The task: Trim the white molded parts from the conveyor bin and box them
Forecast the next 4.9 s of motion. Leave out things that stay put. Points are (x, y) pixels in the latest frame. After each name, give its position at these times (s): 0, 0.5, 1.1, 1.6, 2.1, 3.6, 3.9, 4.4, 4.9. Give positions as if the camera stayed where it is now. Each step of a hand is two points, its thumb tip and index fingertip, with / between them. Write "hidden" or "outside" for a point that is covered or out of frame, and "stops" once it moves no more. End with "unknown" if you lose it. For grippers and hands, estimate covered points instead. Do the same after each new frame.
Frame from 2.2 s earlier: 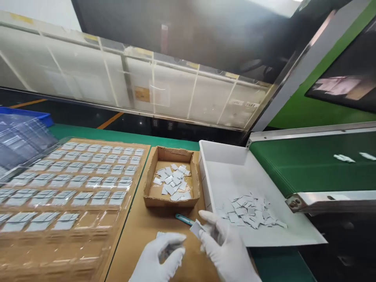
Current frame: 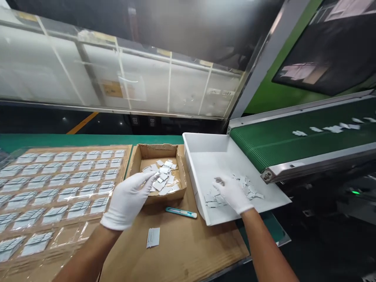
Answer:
right hand: (214, 184)/(210, 181) (210, 203)/(207, 198) (198, 220)/(197, 229) (164, 274)/(168, 258) (163, 274)/(170, 257) (163, 261)/(167, 262) (168, 248)/(164, 253) (166, 272)/(166, 254) (164, 272)/(166, 256)

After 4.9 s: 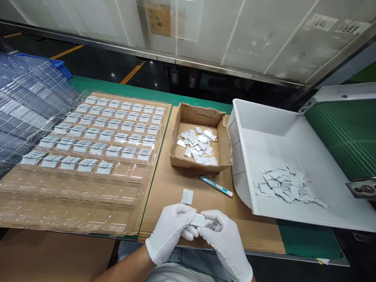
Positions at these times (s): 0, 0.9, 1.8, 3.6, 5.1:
small white molded part: hidden hidden hidden (249, 197) (201, 226)
left hand: (201, 211)/(197, 216) (196, 208)/(198, 213) (202, 216)/(198, 218) (202, 214)/(200, 203) (198, 217)/(200, 224)
right hand: (198, 230)/(200, 218) (201, 230)/(201, 218) (199, 235)/(199, 219) (258, 204)/(258, 216) (199, 236)/(200, 222)

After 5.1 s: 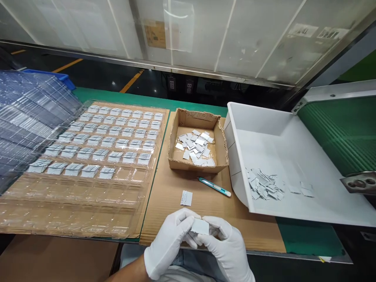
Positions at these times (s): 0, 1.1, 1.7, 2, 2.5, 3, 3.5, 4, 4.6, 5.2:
left hand: (196, 216)/(199, 224) (202, 229)/(202, 229) (199, 235)/(201, 220) (200, 239)/(199, 218) (200, 235)/(202, 223) (202, 227)/(200, 220) (203, 225)/(201, 218) (195, 209)/(194, 215) (185, 209)/(179, 213) (191, 215)/(187, 230)
right hand: (198, 236)/(200, 223) (197, 240)/(200, 224) (200, 237)/(202, 223) (197, 235)/(201, 224) (195, 225)/(200, 230) (204, 218)/(196, 225) (201, 239)/(200, 218) (196, 234)/(199, 223) (197, 236)/(202, 224) (197, 237)/(201, 224)

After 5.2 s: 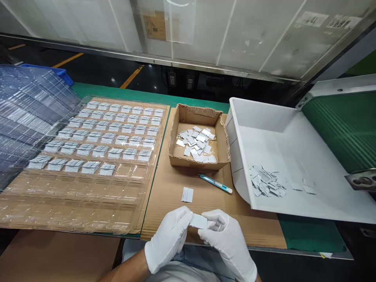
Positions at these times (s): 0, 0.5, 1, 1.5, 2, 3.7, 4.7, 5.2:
small white molded part: (199, 222) (198, 222) (198, 221) (198, 221) (197, 218) hidden (210, 124) (210, 124)
left hand: (193, 211)/(188, 226) (194, 210)/(188, 227) (193, 211)/(188, 228) (200, 210)/(192, 225) (202, 206)/(196, 224) (201, 145)/(195, 136) unknown
right hand: (199, 233)/(202, 220) (200, 233)/(201, 219) (199, 233)/(202, 220) (196, 229)/(200, 219) (193, 217)/(194, 221) (194, 218)/(193, 196) (276, 175)/(279, 173) (268, 171)/(272, 178)

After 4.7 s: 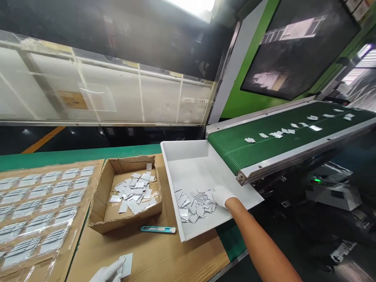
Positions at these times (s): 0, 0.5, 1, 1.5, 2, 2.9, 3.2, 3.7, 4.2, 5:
small white molded part: hidden hidden (178, 238) (134, 271) (131, 277) outside outside (127, 275) hidden hidden
right hand: (206, 194)/(209, 191) (199, 194)/(203, 198) (175, 225)/(174, 223) outside/(139, 264) outside/(137, 266) outside/(135, 276) outside/(135, 277) outside/(138, 261) (195, 184)/(200, 190) (149, 274)/outside

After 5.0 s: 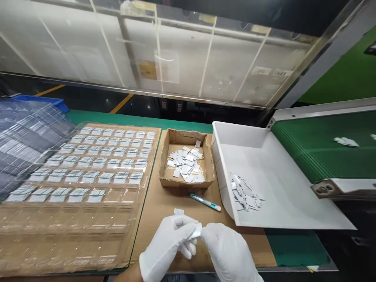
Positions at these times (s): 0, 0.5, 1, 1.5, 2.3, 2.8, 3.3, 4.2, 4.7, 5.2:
small white molded part: (196, 231) (190, 240) (188, 241) (188, 241) (188, 242) (189, 242) (187, 245) (185, 241) (187, 242) (187, 232)
left hand: (199, 223)/(200, 233) (190, 227)/(190, 233) (186, 223)/(189, 237) (186, 223)/(189, 238) (186, 225)/(189, 238) (186, 224)/(187, 240) (187, 224)/(187, 240) (181, 220)/(187, 235) (190, 226)/(186, 240) (186, 218)/(185, 232)
right hand: (210, 237)/(200, 239) (189, 247)/(189, 236) (188, 253)/(188, 239) (189, 254)/(188, 238) (190, 254)/(188, 241) (188, 257)/(190, 244) (182, 260)/(191, 256) (180, 257)/(189, 252) (184, 232)/(191, 245) (188, 255)/(186, 236)

